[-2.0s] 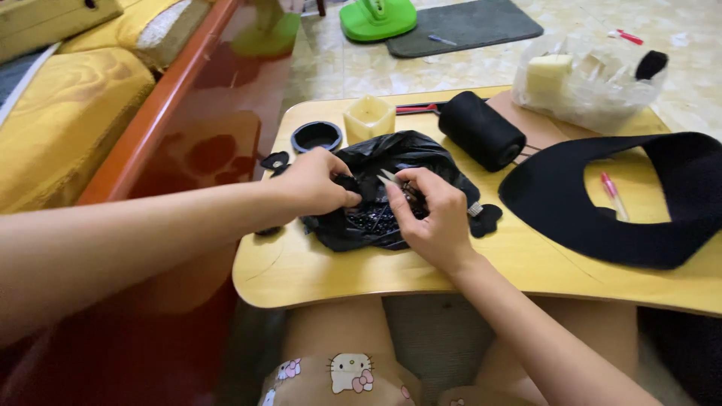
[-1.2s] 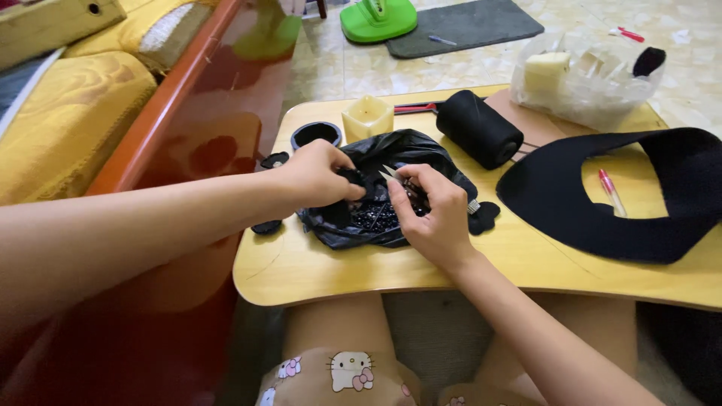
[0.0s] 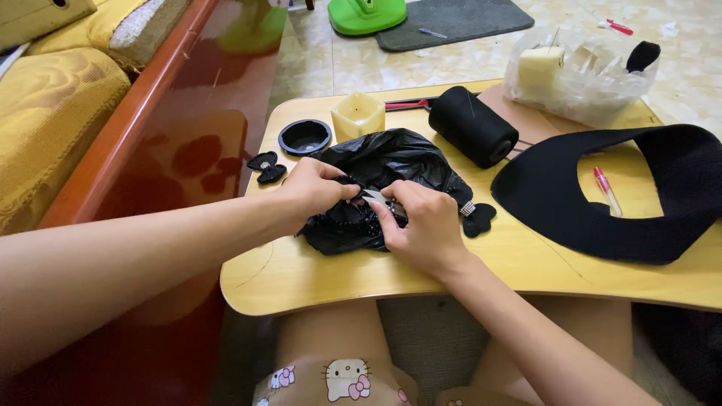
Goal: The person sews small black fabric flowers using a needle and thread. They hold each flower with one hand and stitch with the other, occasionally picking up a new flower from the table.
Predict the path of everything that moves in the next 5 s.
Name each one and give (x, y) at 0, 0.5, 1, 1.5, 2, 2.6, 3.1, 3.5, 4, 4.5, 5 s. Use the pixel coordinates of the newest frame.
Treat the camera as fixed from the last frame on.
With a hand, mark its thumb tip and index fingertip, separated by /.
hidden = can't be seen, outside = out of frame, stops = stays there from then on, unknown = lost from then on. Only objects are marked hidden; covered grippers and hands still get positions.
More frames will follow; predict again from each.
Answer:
small metal thread snips: (381, 201) (379, 197) (389, 189) (391, 190) (391, 190) (388, 190) (384, 187) stops
black fabric flower: (350, 186) (361, 205) (334, 205) (300, 197) (322, 185) (356, 182) (363, 196) (358, 189) (365, 194) (360, 187) (362, 194)
left hand: (363, 195)/(360, 189) (368, 194)/(361, 189) (346, 199)/(342, 190) (308, 197)/(309, 188) (332, 196)/(331, 187) (368, 192)/(368, 186) (377, 210)/(372, 201) (368, 199)/(363, 192) (374, 205)/(373, 198) (364, 193)/(361, 183) (364, 191)/(367, 190)
right hand: (376, 205)/(383, 197) (381, 203)/(388, 201) (384, 197)/(397, 192) (383, 196)/(396, 189) (382, 194)/(393, 187) (382, 192)/(389, 187) (384, 190)/(388, 190) (376, 195)/(381, 188) stops

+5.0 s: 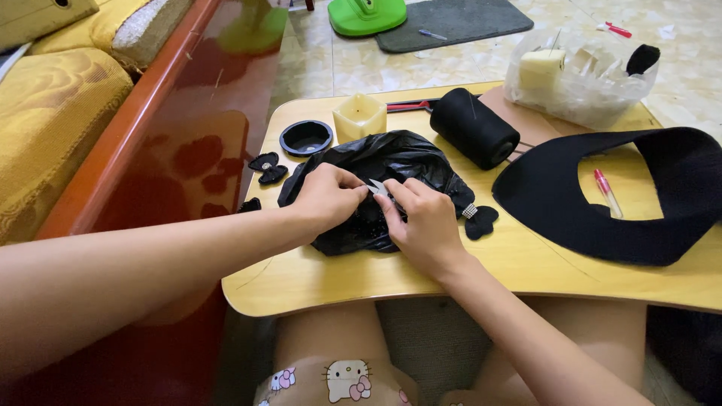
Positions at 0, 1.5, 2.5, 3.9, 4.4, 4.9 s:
black fabric flower: (363, 194) (322, 211) (346, 198) (352, 181) stops
left hand: (366, 191)/(369, 190) (320, 216)/(321, 211) (357, 199)/(358, 197) (363, 188)/(367, 187) stops

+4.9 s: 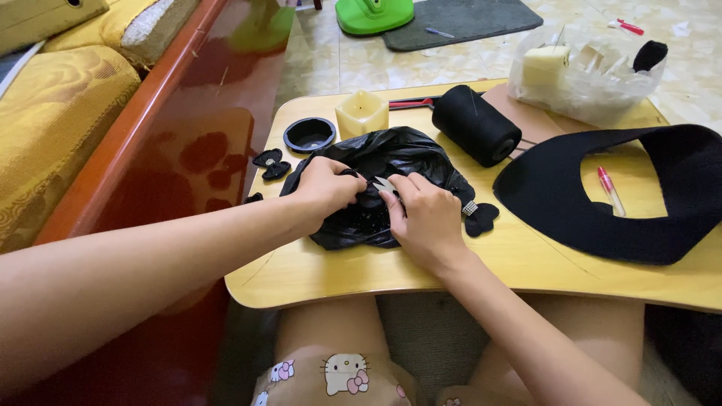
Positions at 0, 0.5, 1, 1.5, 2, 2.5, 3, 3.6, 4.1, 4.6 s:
black fabric flower: (354, 177) (359, 184) (354, 178) (358, 178) (361, 186) (331, 171) (345, 172) (335, 177) (320, 194) (295, 195)
left hand: (364, 184)/(365, 187) (370, 194)/(372, 192) (366, 184)/(367, 181) (372, 185)/(372, 185) (371, 189)/(373, 188) (341, 183)/(345, 176) (356, 186)/(357, 181) (346, 191)/(347, 178) (328, 211)/(328, 195) (306, 217)/(306, 200)
right hand: (383, 195)/(388, 182) (387, 194)/(393, 183) (384, 197)/(390, 186) (386, 193)/(392, 182) (385, 197)/(390, 197) (390, 191)/(397, 181) stops

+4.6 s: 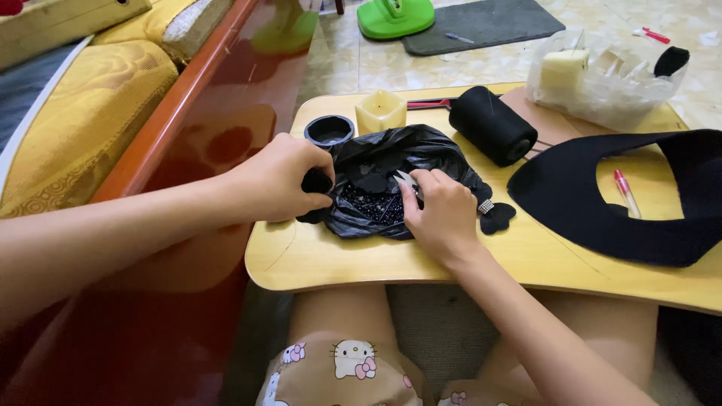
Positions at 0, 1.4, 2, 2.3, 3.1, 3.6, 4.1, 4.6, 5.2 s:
black fabric flower: (317, 183) (364, 167) (356, 175) (358, 172) (367, 170) (355, 161) (377, 164) (386, 169) (391, 174)
left hand: (326, 203)/(326, 188) (368, 178)/(372, 168) (359, 190)/(361, 175) (359, 187)/(364, 172) (371, 186)/(374, 164) (362, 176)/(365, 161) (385, 172)/(392, 166) (389, 174)/(393, 176) (395, 180)/(396, 182)
right hand: (404, 186)/(411, 178) (405, 181)/(414, 173) (404, 182)/(413, 174) (405, 181)/(413, 174) stops

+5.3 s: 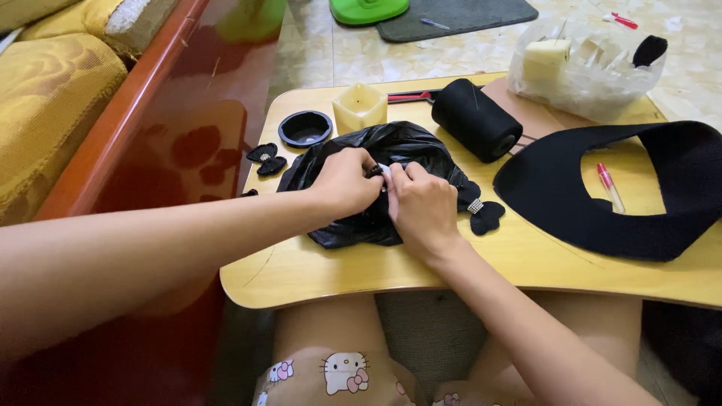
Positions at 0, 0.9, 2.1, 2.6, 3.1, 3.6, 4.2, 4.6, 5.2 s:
small metal thread snips: (385, 170) (390, 168) (402, 163) (401, 165) (398, 164) (390, 170) (388, 173) (396, 168) (398, 164)
black fabric flower: (373, 171) (374, 168) (361, 174) (309, 146) (333, 152) (368, 165) (374, 177) (381, 177) (386, 175)
left hand: (377, 178)/(376, 174) (381, 179)/(382, 169) (361, 184)/(361, 182) (310, 157)/(315, 156) (333, 161)/(334, 155) (370, 169)/(375, 177) (374, 181)/(379, 179) (386, 174)/(388, 182) (392, 179)/(393, 188)
right hand: (385, 176)/(393, 172) (385, 173)/(394, 163) (396, 167)/(407, 163) (394, 168)/(407, 161) (392, 168)/(404, 161) (384, 176)/(393, 169) (386, 179)/(392, 170) (392, 175)/(402, 165) (393, 170)/(404, 161)

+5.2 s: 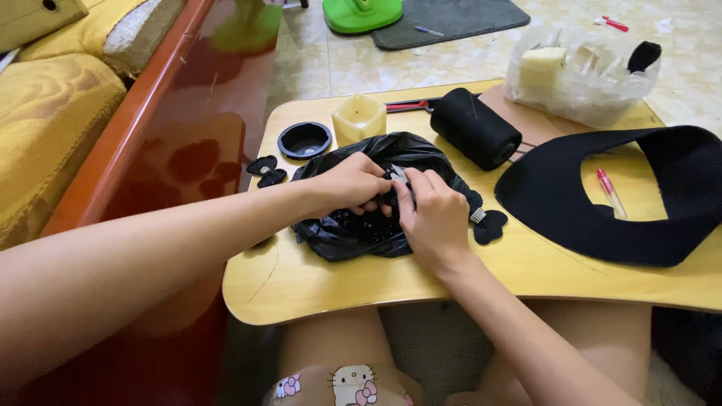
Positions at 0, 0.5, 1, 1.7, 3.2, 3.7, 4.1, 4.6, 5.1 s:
small metal thread snips: (399, 176) (400, 178) (407, 170) (406, 175) (399, 179) (402, 179) (404, 178) (404, 182) (417, 159)
black fabric flower: (387, 186) (388, 180) (385, 168) (377, 164) (384, 176) (378, 164) (379, 161) (392, 171) (381, 153)
left hand: (393, 190)/(395, 199) (387, 186)/(389, 184) (388, 176)/(393, 168) (382, 175)/(388, 174) (396, 185)/(395, 184) (383, 174)/(391, 175) (391, 178)/(388, 171) (396, 190)/(388, 157) (399, 170)/(397, 160)
right hand: (395, 182)/(405, 172) (398, 184)/(405, 188) (408, 173)/(411, 173) (404, 178)/(413, 187) (399, 184)/(405, 186) (398, 186)/(409, 178) (399, 183)/(411, 176) (399, 190)/(407, 186) (430, 163)/(429, 173)

